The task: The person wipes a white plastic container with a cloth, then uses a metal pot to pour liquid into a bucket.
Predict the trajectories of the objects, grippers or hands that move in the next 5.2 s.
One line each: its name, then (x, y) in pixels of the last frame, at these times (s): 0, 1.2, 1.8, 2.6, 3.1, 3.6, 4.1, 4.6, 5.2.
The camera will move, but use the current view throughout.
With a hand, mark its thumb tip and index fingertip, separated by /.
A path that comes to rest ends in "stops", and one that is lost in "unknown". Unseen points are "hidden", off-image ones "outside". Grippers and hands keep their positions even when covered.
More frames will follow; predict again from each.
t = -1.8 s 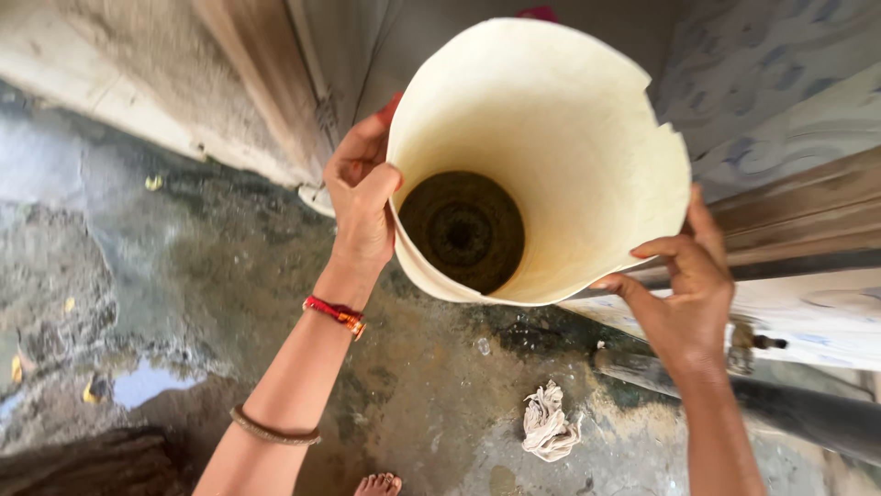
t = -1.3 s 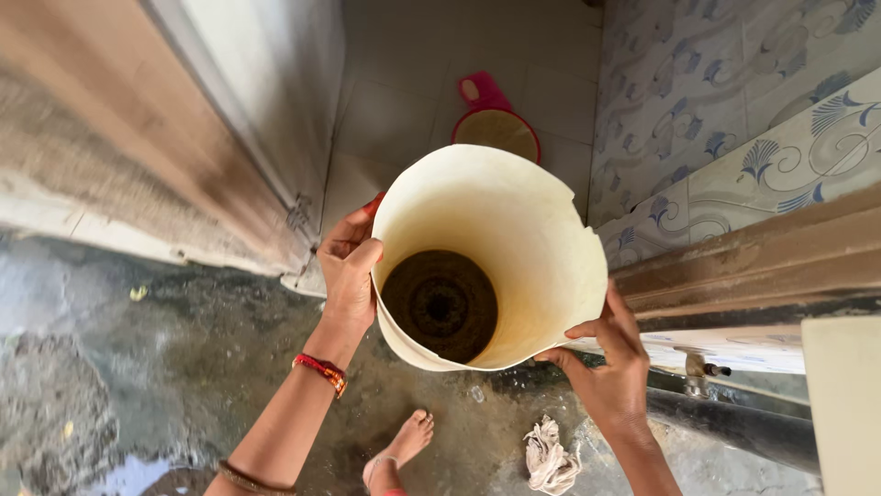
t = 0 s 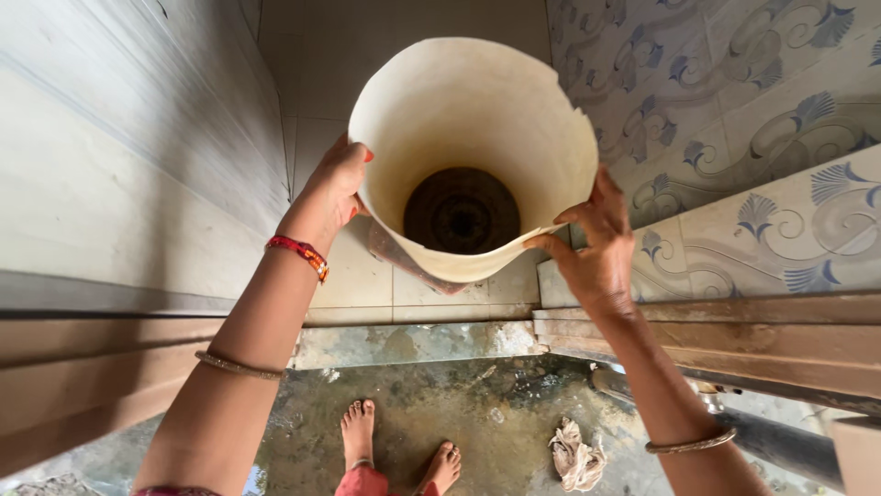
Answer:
tall cream plastic container: (471, 160) (512, 124) (550, 89) (567, 74) (547, 48) (546, 29) (535, 38) (527, 56) (528, 43)
left hand: (365, 152)/(375, 140) (425, 137)/(425, 108) (475, 107)/(471, 81) (518, 153)/(514, 110) (515, 121)/(527, 106) (506, 105)/(504, 84) (501, 61)/(496, 29) (497, 79)/(497, 30) (495, 78)/(497, 39)
right hand: (526, 237)/(555, 221) (549, 190)/(577, 176) (555, 181)/(583, 160) (559, 145)/(597, 150) (544, 107)/(560, 116) (533, 84)/(554, 85) (536, 77)/(558, 78) (537, 67)/(572, 78) (513, 54)/(544, 46)

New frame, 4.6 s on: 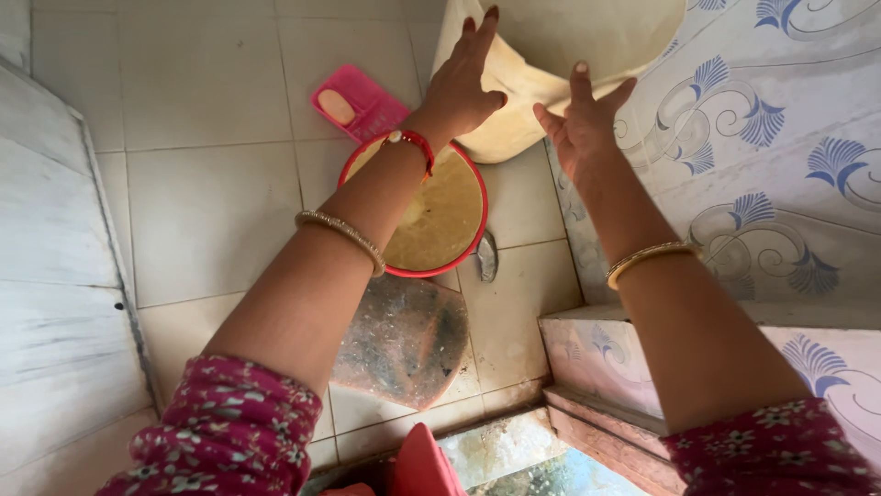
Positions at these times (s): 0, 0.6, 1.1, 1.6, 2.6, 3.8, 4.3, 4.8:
tall cream plastic container: (551, 58) (550, 33) (550, 33) (550, 33) (550, 33) hidden hidden hidden
left hand: (502, 107)/(495, 15) (505, 110)/(503, 35) (543, 119)/(562, 5) (635, 303)/(699, 133) outside outside outside outside
right hand: (575, 79)/(630, 90) (545, 64)/(595, 41) (644, 94)/(720, 61) (805, 387)/outside outside outside outside outside

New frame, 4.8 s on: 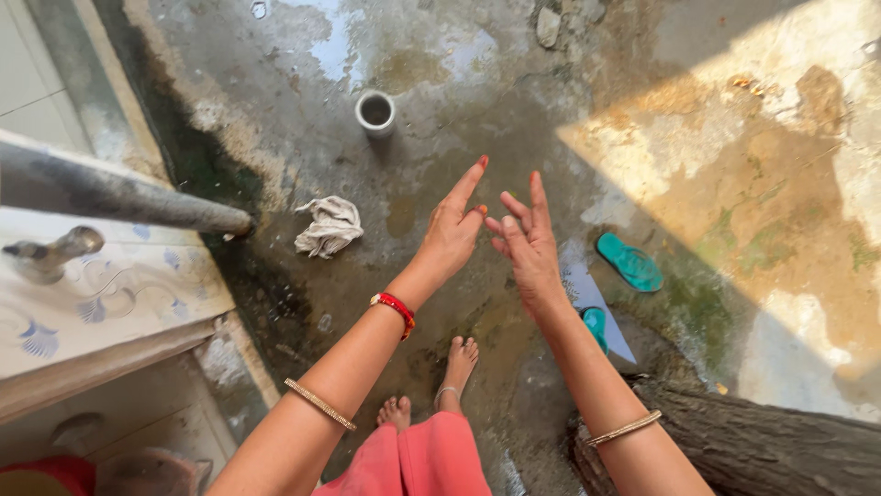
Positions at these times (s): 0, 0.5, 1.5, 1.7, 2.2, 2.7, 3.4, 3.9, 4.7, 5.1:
small steel pot: (376, 114) (376, 114) (376, 114) (376, 114) (376, 114) (376, 114) (376, 114) (376, 114) (500, 124) (514, 119)
left hand: (473, 210)/(481, 156) (518, 164)/(523, 111) (516, 72)/(517, 32) (510, 68)/(507, 30) (509, 52)/(499, 18) (511, 60)/(499, 27) (502, 121)/(489, 103) (504, 142)/(483, 121) (499, 162)/(497, 143) (511, 156)/(509, 141)
right hand: (506, 216)/(537, 174) (541, 166)/(564, 121) (534, 66)/(540, 31) (526, 63)/(528, 29) (526, 47)/(518, 13) (530, 63)/(518, 34) (517, 131)/(504, 108) (513, 148)/(503, 116) (523, 156)/(508, 136) (534, 156)/(520, 136)

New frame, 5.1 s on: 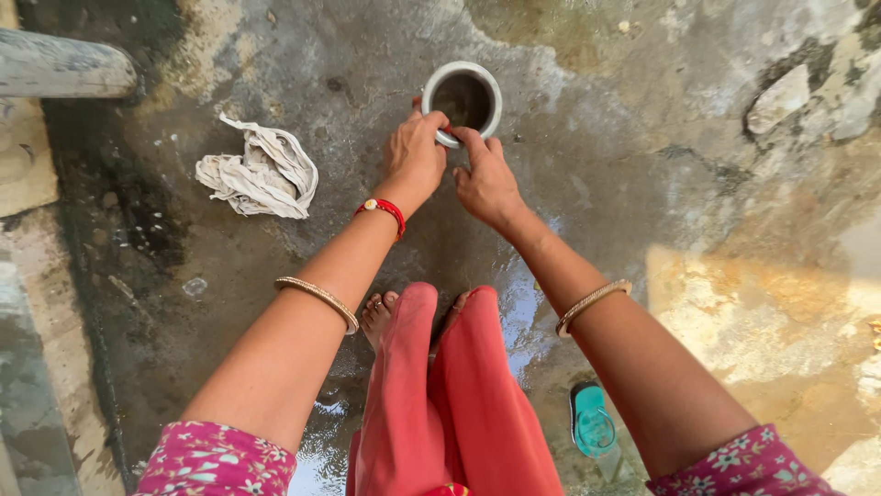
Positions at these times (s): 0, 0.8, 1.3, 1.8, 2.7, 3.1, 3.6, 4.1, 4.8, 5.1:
small steel pot: (461, 105) (686, 61) hidden hidden hidden hidden hidden hidden hidden hidden
left hand: (435, 147)/(444, 125) (489, 149)/(498, 135) (607, 115)/(615, 6) outside/(796, 23) unknown
right hand: (462, 172)/(460, 130) (516, 159)/(520, 149) (636, 111)/(612, 148) outside/(738, 114) outside/(800, 207) outside/(431, 398) unknown

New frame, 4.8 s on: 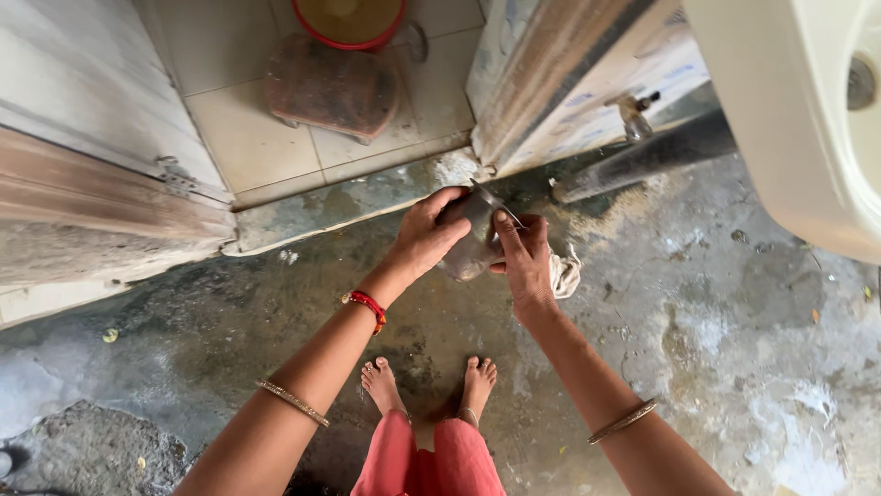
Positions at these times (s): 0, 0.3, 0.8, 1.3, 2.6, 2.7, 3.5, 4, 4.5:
small steel pot: (475, 231) (454, 182) (443, 92) outside outside outside outside outside outside
left hand: (463, 223)/(464, 193) (440, 184)/(442, 151) (423, 108)/(428, 62) (417, 22)/outside outside outside outside outside outside
right hand: (502, 216)/(509, 223) (475, 167)/(488, 175) (453, 91)/(474, 90) (448, 1)/outside outside outside outside outside outside

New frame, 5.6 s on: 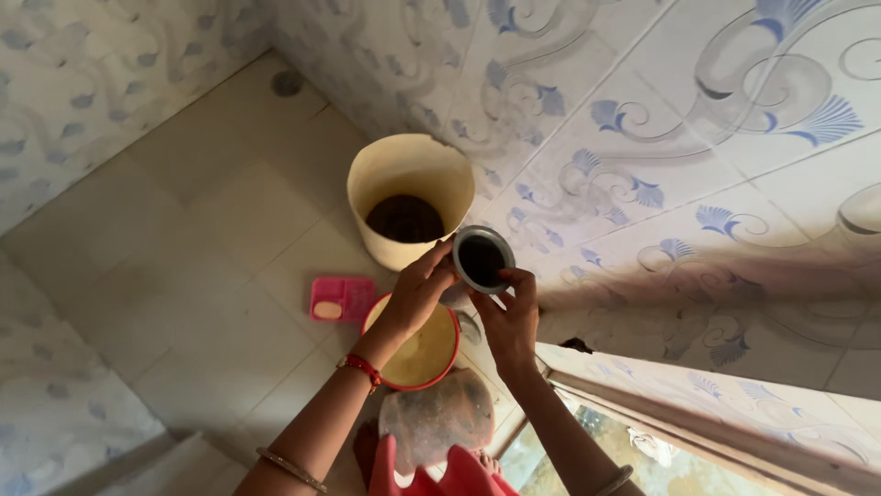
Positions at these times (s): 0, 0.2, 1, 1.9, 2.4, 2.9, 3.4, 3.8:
small steel pot: (479, 263) (466, 258) (494, 262) (509, 265) (514, 267) (522, 270) (513, 278) (490, 274)
left hand: (453, 270)/(463, 238) (440, 267)/(450, 234) (472, 265)/(484, 237) (491, 262)/(504, 241) (496, 263)/(509, 242) (500, 267)/(516, 246) (497, 274)/(511, 254) (472, 269)/(487, 248)
right hand: (475, 292)/(501, 274) (462, 284)/(488, 268) (488, 284)/(513, 276) (501, 286)/(525, 280) (505, 288)/(530, 284) (514, 292)/(536, 288) (505, 300)/(526, 298) (481, 295)/(502, 292)

